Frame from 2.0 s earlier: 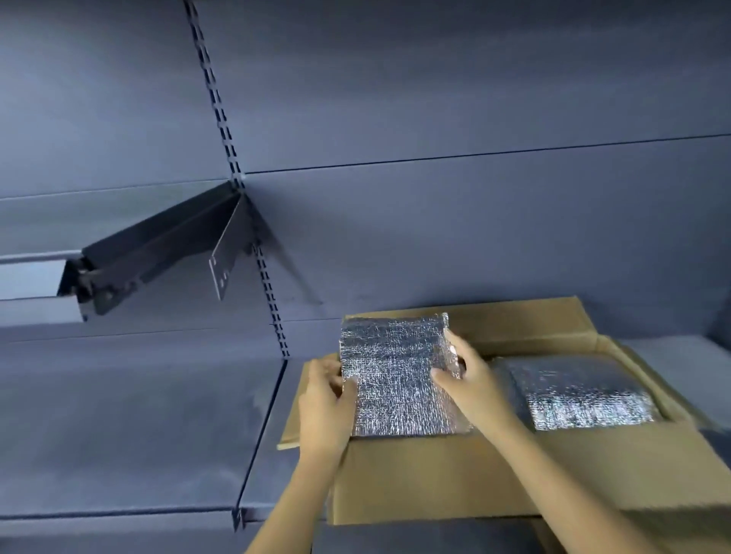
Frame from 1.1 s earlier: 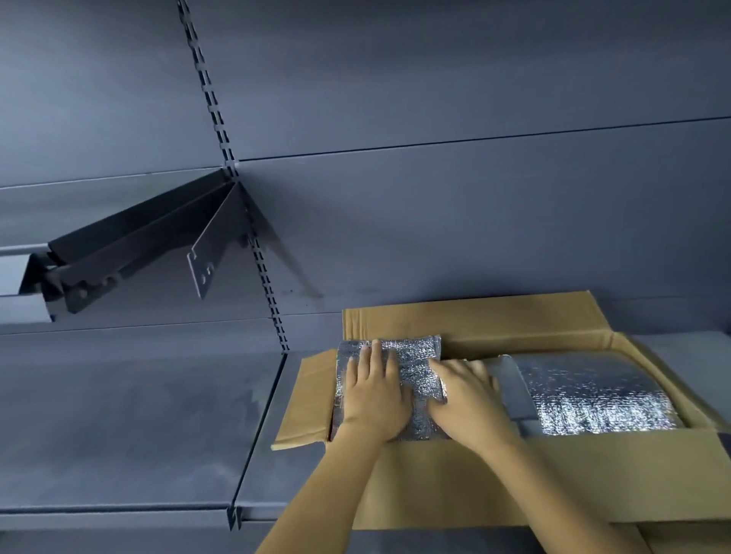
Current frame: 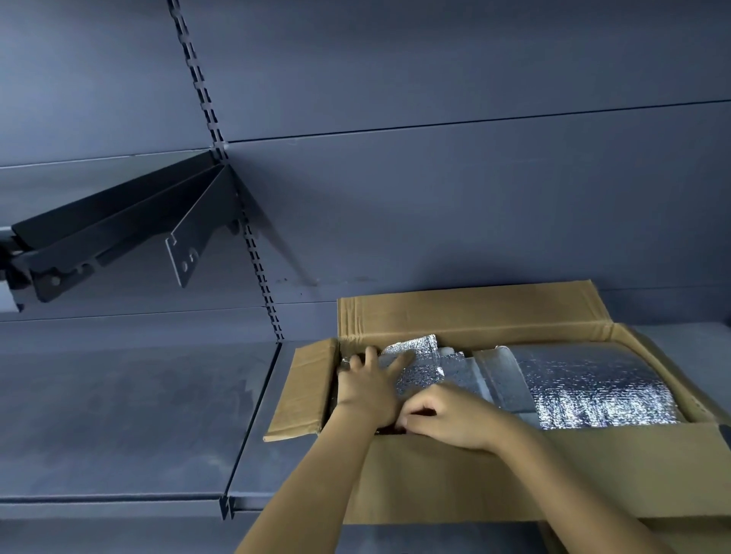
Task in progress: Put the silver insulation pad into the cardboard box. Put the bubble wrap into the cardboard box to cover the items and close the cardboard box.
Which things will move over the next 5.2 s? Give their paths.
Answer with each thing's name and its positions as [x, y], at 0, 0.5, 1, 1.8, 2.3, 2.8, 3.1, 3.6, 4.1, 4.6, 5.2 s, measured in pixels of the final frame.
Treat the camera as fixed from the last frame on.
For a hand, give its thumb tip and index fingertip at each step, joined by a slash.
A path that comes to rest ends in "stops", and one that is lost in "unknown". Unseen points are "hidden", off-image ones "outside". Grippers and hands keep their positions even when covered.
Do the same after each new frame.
silver insulation pad: [397, 382] [381, 395] [390, 395] [391, 394] [378, 392] stops
bubble wrap sheet: [691, 356] [691, 356] [691, 356] [691, 356] [691, 356] [691, 356] [691, 356] [691, 356] [712, 380] [679, 295] [614, 261]
left hand: [409, 388]/[409, 343] [424, 365]/[427, 346] [371, 412]/[399, 369] [367, 428]/[397, 382] [561, 398]/[555, 368] [607, 405]/[587, 388] [726, 406]/[716, 375] outside/[692, 393] [719, 413]/[684, 395] [719, 412]/[686, 389] [667, 360]/[581, 305]
right hand: [400, 421]/[393, 431] [394, 422]/[386, 428] [396, 420]/[388, 430] [419, 395]/[409, 393] [595, 395]/[579, 381] [653, 410]/[625, 414] outside [669, 407]/[660, 389] outside/[723, 404] outside outside

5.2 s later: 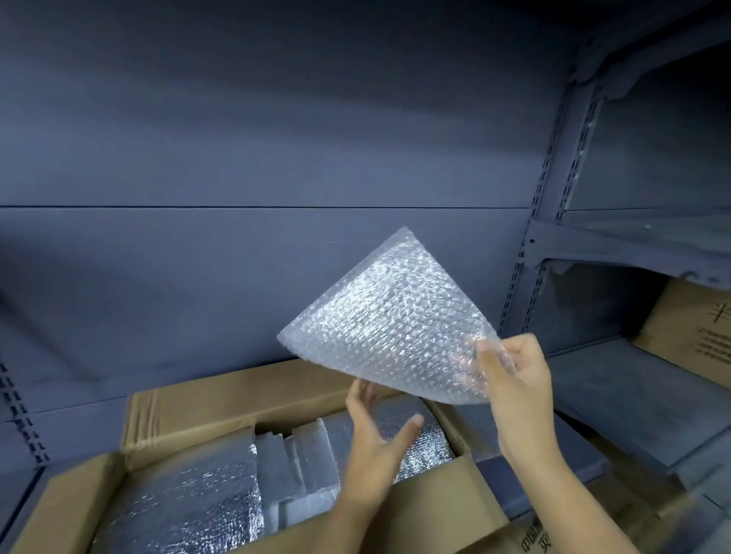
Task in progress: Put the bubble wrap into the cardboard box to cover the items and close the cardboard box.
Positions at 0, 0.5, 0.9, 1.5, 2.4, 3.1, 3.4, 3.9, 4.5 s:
bubble wrap sheet: [400, 326] [391, 411] [383, 430] [378, 436] [375, 424] [366, 428] [369, 425] [366, 421] [366, 438]
left hand: [421, 417]/[371, 372] [355, 423]/[350, 433] [336, 432]/[331, 428] [347, 444]/[330, 413] [387, 482]/[377, 448] [391, 475]/[378, 505] [387, 472]/[373, 490] [380, 476]/[371, 478] [355, 477]/[364, 412]
right hand: [478, 341]/[488, 356] [461, 398]/[461, 385] [451, 415]/[445, 398] [445, 438]/[435, 419] [418, 458]/[416, 468] [418, 455]/[427, 480] [414, 451]/[449, 481] [404, 436]/[399, 443] [372, 423]/[366, 392]

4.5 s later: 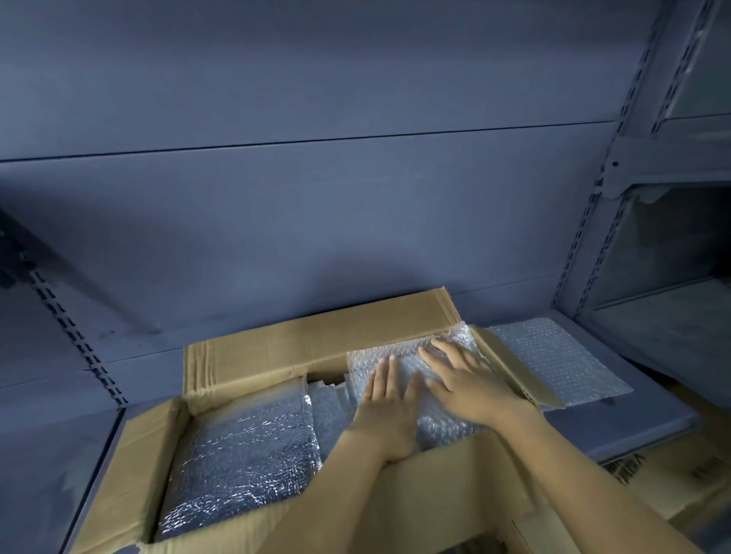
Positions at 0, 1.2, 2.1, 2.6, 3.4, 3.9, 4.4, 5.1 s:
bubble wrap sheet: [420, 388] [418, 403] [424, 405] [423, 402] [429, 405] stops
bubble wrap sheet: [554, 362] [554, 362] [554, 362] [554, 362] [547, 356] [532, 341] [480, 295] [322, 329]
left hand: [411, 426]/[417, 362] [448, 411]/[410, 358] [448, 430]/[410, 354] [436, 443]/[427, 362] [547, 407]/[526, 391] [544, 404]/[524, 390] [535, 392]/[516, 362] [247, 374]/[237, 353]
right hand: [426, 373]/[418, 342] [419, 354]/[420, 360] [430, 351]/[434, 354] [428, 357]/[433, 353] [532, 404]/[539, 376] [572, 373]/[567, 365] [535, 311]/[519, 298] [362, 262]/[365, 257]

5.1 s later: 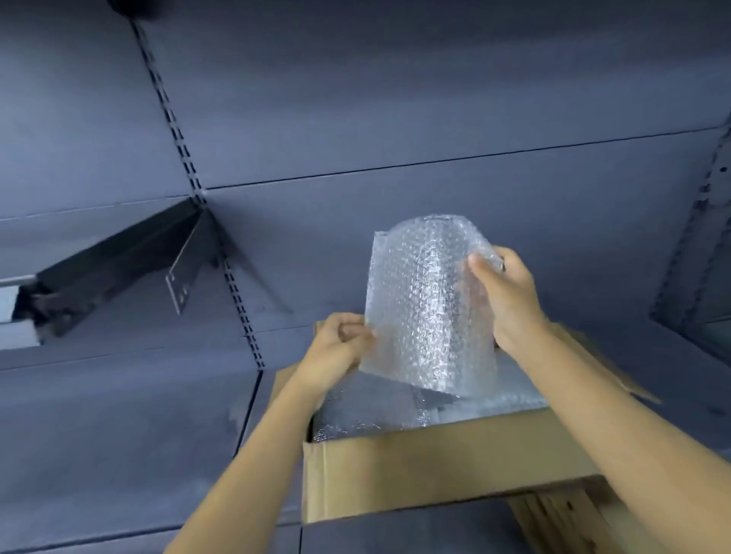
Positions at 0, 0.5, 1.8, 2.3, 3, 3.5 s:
bubble wrap sheet: [432, 306] [401, 393] [367, 388] [374, 391] [368, 384] [366, 388]
left hand: [378, 334]/[367, 320] [370, 406]/[361, 400] [307, 409]/[330, 388] [369, 424]/[380, 372] [344, 428]/[360, 362] [370, 397]/[349, 361]
right hand: [469, 253]/[470, 250] [438, 376]/[442, 336] [439, 395]/[438, 366] [444, 412]/[434, 381] [379, 394]/[373, 355] [371, 385]/[376, 356]

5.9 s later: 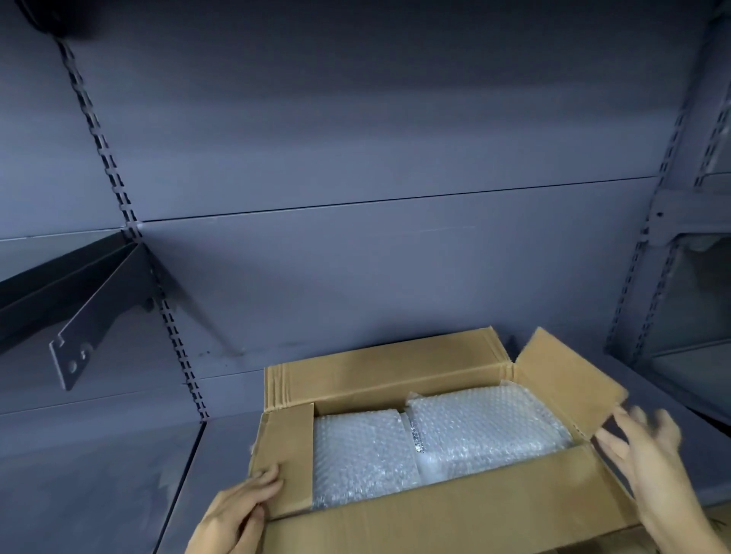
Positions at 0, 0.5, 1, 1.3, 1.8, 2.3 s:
cardboard box: hidden [425, 463] [412, 448] [410, 446] [417, 445] [420, 463]

